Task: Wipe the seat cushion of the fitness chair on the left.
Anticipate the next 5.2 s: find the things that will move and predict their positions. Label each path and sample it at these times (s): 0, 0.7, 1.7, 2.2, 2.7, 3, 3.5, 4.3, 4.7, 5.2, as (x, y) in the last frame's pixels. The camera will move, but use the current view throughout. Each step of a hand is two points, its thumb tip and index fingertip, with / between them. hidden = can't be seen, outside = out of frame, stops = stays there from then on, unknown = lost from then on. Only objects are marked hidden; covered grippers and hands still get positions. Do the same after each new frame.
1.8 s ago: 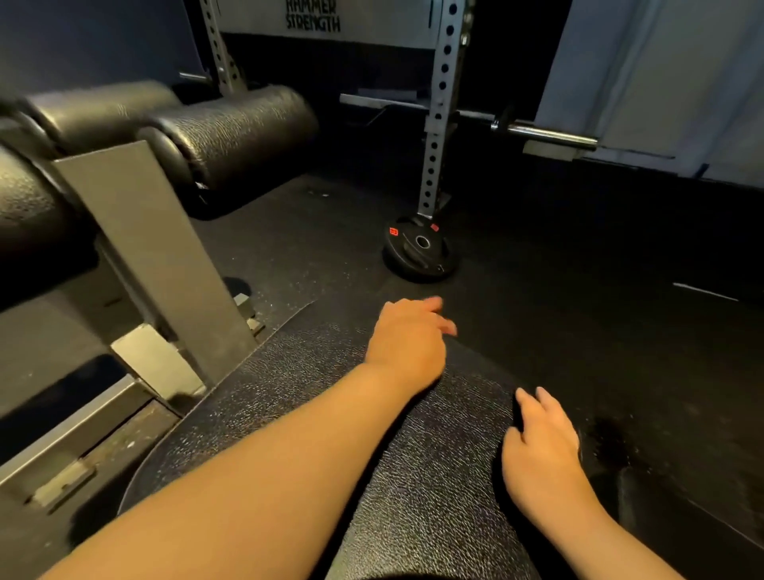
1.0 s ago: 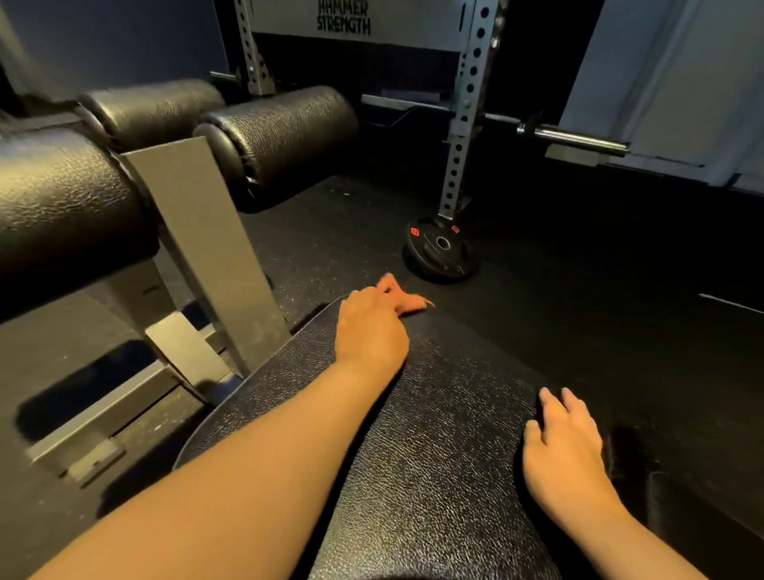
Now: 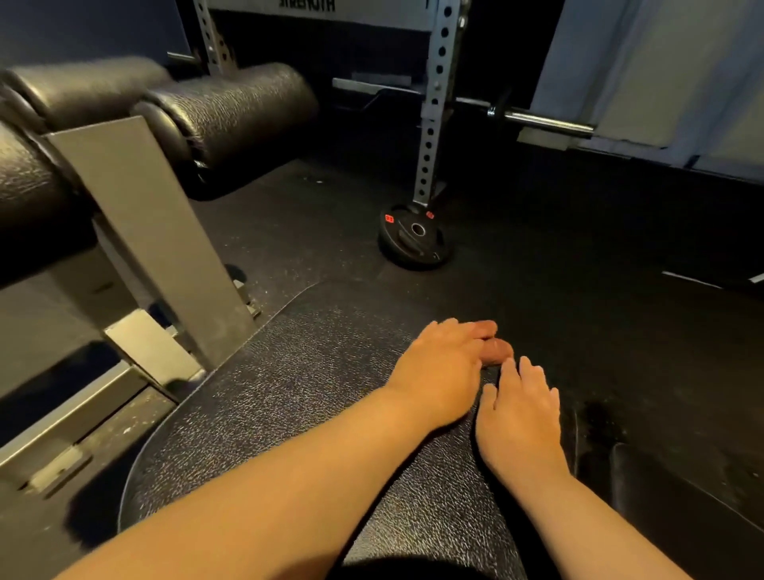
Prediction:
reddish-orange cleaning cloth: (487, 342) (358, 285) (340, 304) (443, 331) (481, 347) (384, 289) (360, 273) (501, 341) (544, 366) (502, 570)
left hand: (474, 356)/(502, 341) (340, 294)/(343, 298) (330, 335)/(342, 307) (434, 368)/(468, 343) (454, 369)/(479, 354) (374, 313)/(396, 299) (355, 298)/(382, 279) (487, 367)/(519, 353) (529, 391)/(558, 372) (518, 479)/(526, 432)
right hand: (491, 381)/(512, 354) (413, 362)/(430, 330) (444, 392)/(460, 353) (482, 393)/(498, 356) (489, 396)/(505, 358) (504, 397)/(517, 360) (498, 393)/(511, 358) (514, 397)/(528, 363) (564, 420)/(536, 386) (496, 430)/(468, 408)

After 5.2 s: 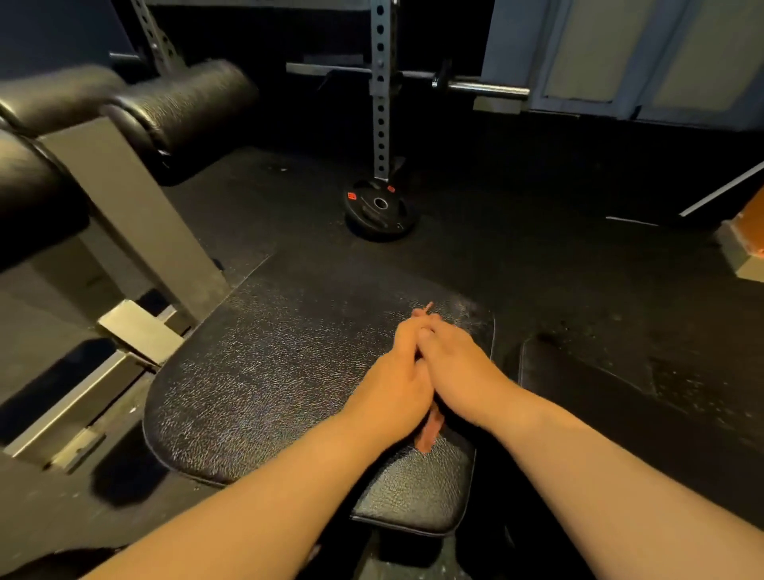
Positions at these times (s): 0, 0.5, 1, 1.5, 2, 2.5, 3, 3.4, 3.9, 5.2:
reddish-orange cleaning cloth: (430, 421) (464, 313) (468, 336) (427, 316) (476, 302) (465, 314) (353, 397) (340, 430) (201, 437) (168, 479)
left hand: (434, 356)/(440, 326) (357, 411)/(380, 367) (366, 389)/(385, 349) (365, 392)/(385, 349) (364, 394)/(384, 348) (331, 430)/(352, 378) (266, 486)/(288, 421) (232, 510)/(250, 440) (192, 488)/(179, 425) (199, 476)/(141, 480)
right hand: (421, 329)/(405, 322) (470, 341)/(467, 310) (466, 299)/(482, 302) (437, 322)/(425, 297) (488, 299)/(480, 290) (467, 324)/(460, 313) (363, 423)/(337, 412) (353, 455)/(326, 451) (225, 495)/(175, 498) (193, 444)/(152, 430)

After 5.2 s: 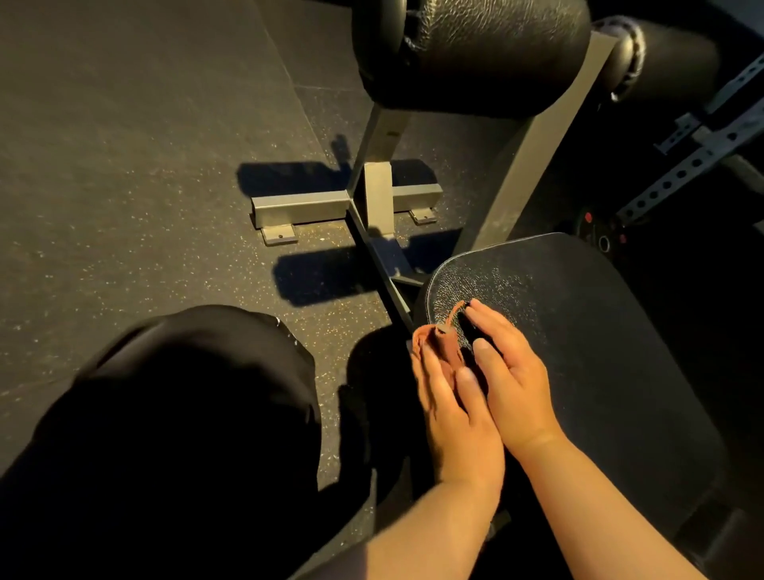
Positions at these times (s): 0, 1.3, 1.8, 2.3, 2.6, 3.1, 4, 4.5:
reddish-orange cleaning cloth: (442, 348) hidden (432, 332) (443, 352) (437, 346) (428, 334) (485, 413) (532, 473)
right hand: (475, 342)/(465, 309) (472, 346)/(463, 308) (469, 346)/(462, 311) (479, 347)/(467, 313) (477, 349)/(465, 312) (511, 419)/(495, 377) (549, 450)/(535, 407) (571, 476)/(551, 432)

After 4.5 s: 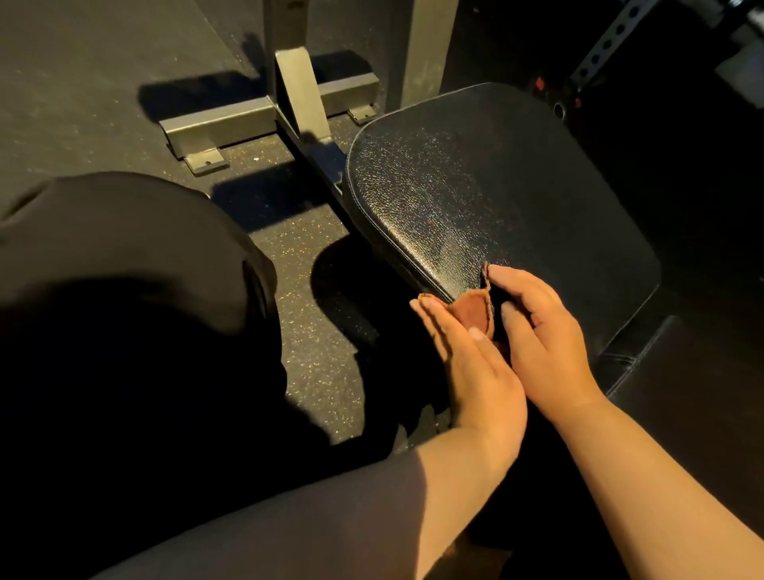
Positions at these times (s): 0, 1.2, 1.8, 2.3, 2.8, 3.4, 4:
reddish-orange cleaning cloth: (470, 312) (410, 258) (407, 266) (458, 312) (501, 352) (493, 342) (446, 288)
left hand: (470, 316)/(419, 298) (410, 272)/(374, 260) (427, 297)/(408, 279) (465, 332)/(433, 308) (500, 356)/(453, 335) (491, 352)/(454, 329) (447, 298)/(417, 268)
right hand: (510, 310)/(488, 274) (517, 328)/(494, 290) (542, 349)/(515, 309) (546, 355)/(523, 315) (550, 359)/(527, 319) (547, 354)/(523, 311) (540, 340)/(516, 296)

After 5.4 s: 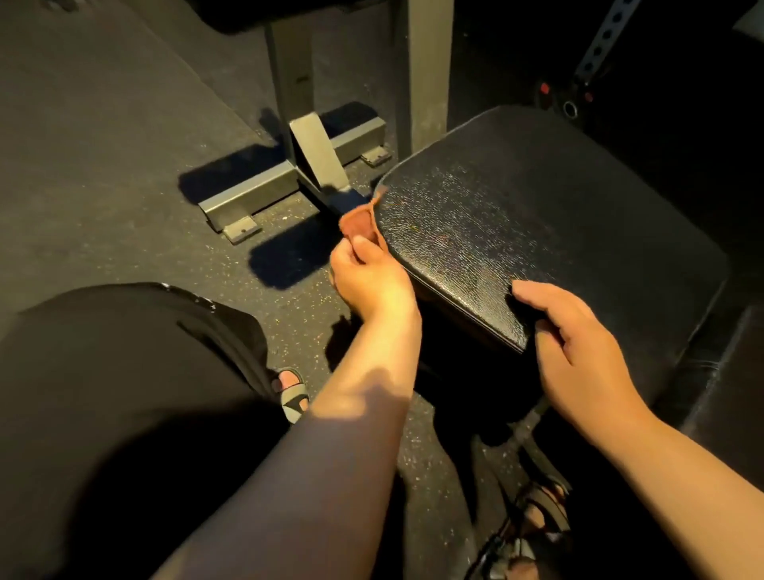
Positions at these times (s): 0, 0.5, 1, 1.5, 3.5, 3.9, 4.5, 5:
reddish-orange cleaning cloth: (359, 225) (542, 359) (533, 362) (524, 361) hidden hidden (527, 357) (609, 279)
left hand: (354, 242)/(356, 241) (534, 363)/(530, 377) (542, 367)/(519, 374) (530, 357)/(509, 349) unknown
right hand: (547, 332)/(512, 288) (608, 345)/(573, 300) (664, 367)/(631, 321) (653, 374)/(622, 330) (633, 379)/(599, 342) (631, 372)/(598, 338) (610, 362)/(578, 327) (561, 308)/(574, 263)

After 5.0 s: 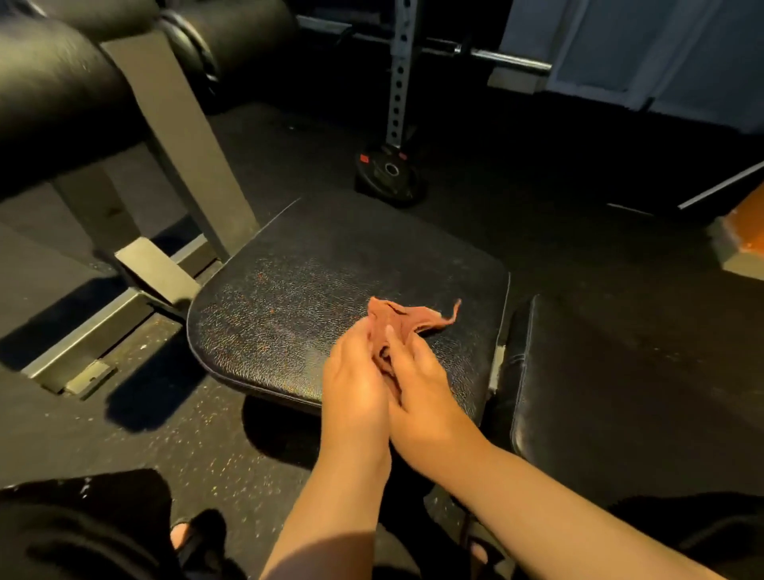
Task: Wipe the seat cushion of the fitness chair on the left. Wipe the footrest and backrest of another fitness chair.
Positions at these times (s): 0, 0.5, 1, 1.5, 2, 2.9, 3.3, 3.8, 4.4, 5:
reddish-orange cleaning cloth: (395, 329) (408, 276) (491, 248) (259, 357) outside hidden hidden hidden hidden hidden
left hand: (367, 325)/(396, 322) (359, 343)/(367, 318) (361, 350)/(368, 324) (229, 334)/(265, 328) outside unknown
right hand: (368, 368)/(376, 320) (411, 294)/(403, 258) (494, 252)/(483, 255) (263, 339)/(236, 340) outside unknown

